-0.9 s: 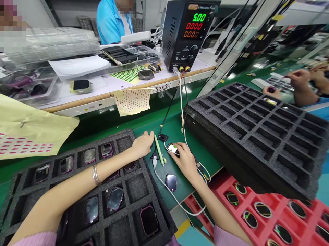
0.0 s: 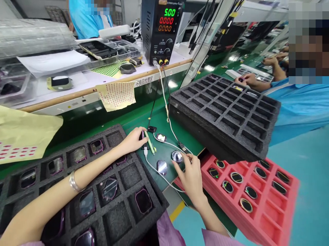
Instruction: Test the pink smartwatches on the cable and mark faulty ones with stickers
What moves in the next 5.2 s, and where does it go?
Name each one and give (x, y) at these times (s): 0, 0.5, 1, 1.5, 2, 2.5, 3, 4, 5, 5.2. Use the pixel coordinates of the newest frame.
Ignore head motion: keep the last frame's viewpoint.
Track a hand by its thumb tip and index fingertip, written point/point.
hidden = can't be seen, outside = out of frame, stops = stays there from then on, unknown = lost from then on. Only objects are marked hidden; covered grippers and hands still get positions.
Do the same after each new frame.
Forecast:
pink smartwatch: (142, 135) (141, 138) (141, 140) (142, 141) (143, 143) (144, 147) (125, 163) (119, 173) (117, 174) (116, 189)
pink smartwatch: (162, 167) (165, 164) (166, 164) (164, 162) (163, 163) (168, 163) (161, 160) stops
white charging cable with black dock: (170, 144) (170, 144) (170, 144) (170, 144) (170, 144) (170, 144) (170, 144) (170, 144) (119, 200) (116, 218)
left hand: (147, 137)/(148, 132) (143, 140)/(147, 128) (149, 144)/(146, 131) (149, 144)/(148, 134) (149, 145)/(150, 135) (156, 156)/(152, 139) (133, 178)/(134, 154) (123, 184)/(121, 153) (123, 179)/(125, 169) (126, 195)/(125, 184)
right hand: (174, 161)/(178, 154) (164, 165)/(164, 156) (165, 166)/(171, 154) (161, 164)/(172, 154) (160, 166)/(173, 157) (163, 167)/(175, 157) (158, 161)/(159, 156) (150, 149)/(148, 147) (112, 224)/(124, 209) (111, 221)/(117, 181)

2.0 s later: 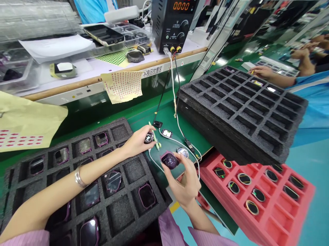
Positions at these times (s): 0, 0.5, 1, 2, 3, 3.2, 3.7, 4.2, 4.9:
pink smartwatch: (149, 138) (151, 143) (130, 159) (124, 168) (121, 170) (120, 185) (129, 182) (120, 179) (116, 180)
pink smartwatch: (170, 161) (175, 161) (166, 156) stops
white charging cable with black dock: (175, 141) (175, 141) (175, 141) (175, 141) (123, 194) (120, 211) (130, 219) (129, 227) (130, 232)
left hand: (155, 141)/(156, 131) (163, 153)/(160, 135) (139, 175)/(140, 149) (128, 180)/(126, 148) (128, 175)/(130, 164) (131, 192)/(130, 179) (125, 209)/(123, 172) (120, 204)/(122, 180) (122, 189)/(122, 183)
right hand: (166, 163)/(183, 155) (170, 164)/(184, 155) (164, 158)/(164, 152) (156, 145)/(154, 143) (116, 218)/(128, 203) (115, 215)/(122, 176) (125, 191)/(121, 170) (119, 188)/(111, 169) (118, 188)/(107, 173)

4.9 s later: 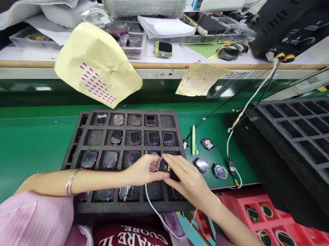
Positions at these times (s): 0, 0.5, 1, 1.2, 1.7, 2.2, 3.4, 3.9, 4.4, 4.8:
pink smartwatch: (165, 166) (164, 168) (167, 183) (169, 180) (164, 170) (168, 174) (170, 177) (173, 181) (172, 177) (171, 175)
white charging cable with black dock: (156, 213) (156, 213) (156, 218) (157, 219) (155, 217) (156, 220) stops
left hand: (172, 177)/(167, 171) (172, 174)/(168, 171) (173, 194)/(178, 192) (175, 189)/(177, 187) (172, 178)/(168, 174) (173, 186)/(172, 180) (172, 192)/(170, 185) (175, 193)/(178, 187) (173, 188)/(170, 191) (172, 185)/(171, 189)
right hand: (165, 174)/(161, 156) (161, 177)/(162, 158) (177, 188)/(167, 173) (177, 182)/(167, 168) (162, 180)/(162, 161) (168, 181)/(168, 161) (168, 184)/(168, 164) (182, 186)/(174, 169) (169, 187)/(173, 165) (169, 185)/(172, 164)

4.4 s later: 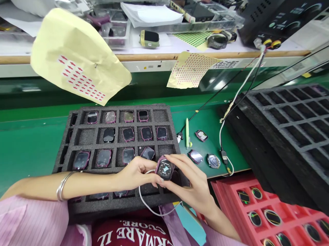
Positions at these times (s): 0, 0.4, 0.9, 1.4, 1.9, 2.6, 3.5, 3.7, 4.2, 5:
pink smartwatch: (165, 169) (164, 167) (164, 165) (165, 163) (155, 142) (149, 140) (149, 140) (149, 140) (154, 143) (158, 149)
white charging cable with black dock: (151, 211) (151, 211) (153, 212) (152, 214) (125, 196) stops
yellow sheet of red arrow stickers: (80, 59) (80, 59) (80, 59) (80, 59) (80, 59) (81, 63) (89, 70) (88, 65) stops
left hand: (166, 180)/(164, 182) (165, 177)/(165, 180) (164, 174)/(164, 177) (166, 174)/(161, 172) (111, 129)/(105, 118) (95, 96)/(105, 98) (96, 99)/(108, 104) (111, 116)/(117, 117) (160, 153)/(155, 136) (160, 157)/(153, 143)
right hand: (162, 179)/(165, 157) (162, 177)/(164, 156) (162, 176)/(164, 155) (163, 168)/(164, 155) (158, 146)/(156, 131) (102, 101)/(99, 96) (103, 109)/(108, 112) (135, 123)/(141, 125) (161, 129)/(160, 124) (194, 134)/(189, 120)

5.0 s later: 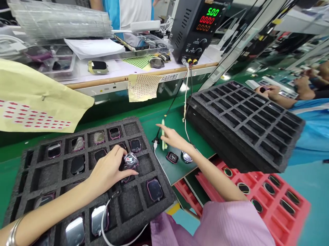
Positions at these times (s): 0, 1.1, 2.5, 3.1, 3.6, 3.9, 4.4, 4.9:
pink smartwatch: (131, 161) (126, 159) (127, 148) stops
pink smartwatch: (172, 157) (172, 157) (172, 157) (172, 152) (134, 175) stops
light green pen: (163, 135) (150, 149) (186, 162) (179, 166) (145, 181) (90, 142) (90, 139) (95, 146)
yellow sheet of red arrow stickers: (39, 99) (39, 99) (39, 99) (37, 104) (35, 101) (37, 101) (21, 99) (28, 98)
left hand: (135, 169)/(127, 156) (136, 168)/(127, 155) (78, 132)/(73, 134) (60, 130)/(60, 126) (64, 130)/(71, 128) (61, 130)/(66, 123) (41, 132)/(51, 133) (45, 127)/(50, 122)
right hand: (163, 136)/(156, 125) (125, 154)/(129, 159) (177, 159)/(183, 159) (171, 156)/(178, 159) (132, 178)/(137, 174) (79, 134)/(76, 131) (78, 130)/(76, 128) (82, 136)/(80, 134)

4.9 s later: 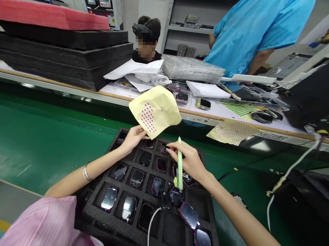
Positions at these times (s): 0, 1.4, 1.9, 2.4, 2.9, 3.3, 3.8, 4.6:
pink smartwatch: (189, 215) (189, 215) (189, 215) (189, 215) (189, 220) (171, 207) hidden hidden
light green pen: (180, 165) (170, 151) (189, 196) outside outside outside (188, 244) (192, 245)
left hand: (151, 130)/(151, 127) (154, 138)/(154, 140) (168, 169)/(171, 170) (191, 203)/(194, 208) (189, 219)/(183, 211) (183, 221)/(180, 213) (183, 224)/(180, 211) (183, 227)/(187, 208)
right hand: (169, 149)/(166, 147) (160, 138)/(160, 141) (169, 173)/(170, 166) (193, 204)/(192, 200) (197, 209)/(195, 215) (186, 216)/(185, 216) (186, 217)/(186, 214) (181, 218)/(183, 211)

